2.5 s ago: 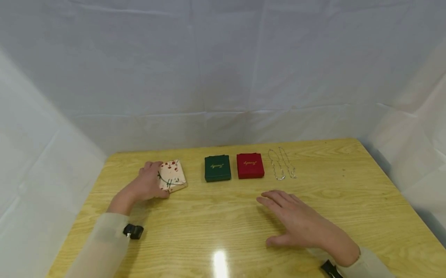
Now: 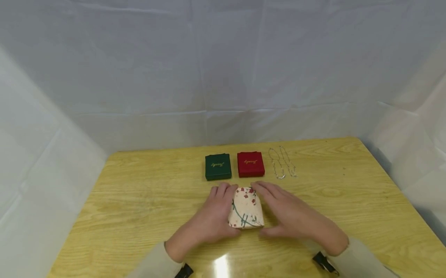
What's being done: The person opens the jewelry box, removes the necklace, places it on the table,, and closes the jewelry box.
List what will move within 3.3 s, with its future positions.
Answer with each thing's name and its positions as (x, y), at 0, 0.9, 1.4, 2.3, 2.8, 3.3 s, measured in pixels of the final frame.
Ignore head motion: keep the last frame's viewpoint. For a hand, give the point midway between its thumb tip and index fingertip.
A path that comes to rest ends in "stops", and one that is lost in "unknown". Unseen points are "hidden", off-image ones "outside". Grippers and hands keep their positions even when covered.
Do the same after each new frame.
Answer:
cream floral jewelry box lid: (246, 207) (250, 212) (252, 210) (253, 209) (256, 207) hidden

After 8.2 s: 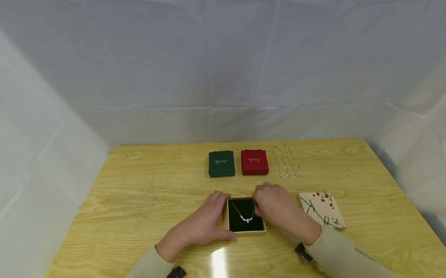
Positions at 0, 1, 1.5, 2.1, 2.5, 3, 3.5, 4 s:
black velvet insert pad: (245, 215) (246, 214) (246, 215) (246, 214) (245, 212) (244, 203) stops
silver pendant necklace: (246, 218) (246, 218) (246, 219) (246, 220) (245, 216) (244, 207) stops
left hand: (228, 211) (228, 211) (228, 212) (228, 211) (227, 213) (227, 213) (226, 202) (226, 196)
right hand: (253, 205) (252, 201) (251, 203) (247, 198) (247, 193) (248, 186) (250, 183) (251, 181)

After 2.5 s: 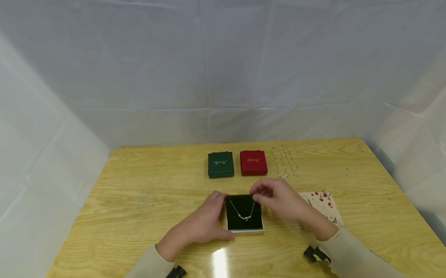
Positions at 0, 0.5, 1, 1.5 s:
black velvet insert pad: (244, 212) (243, 203) stops
silver pendant necklace: (244, 216) (243, 207) stops
left hand: (227, 213) (226, 213) (226, 202) (225, 196)
right hand: (246, 193) (247, 186) (248, 183) (249, 181)

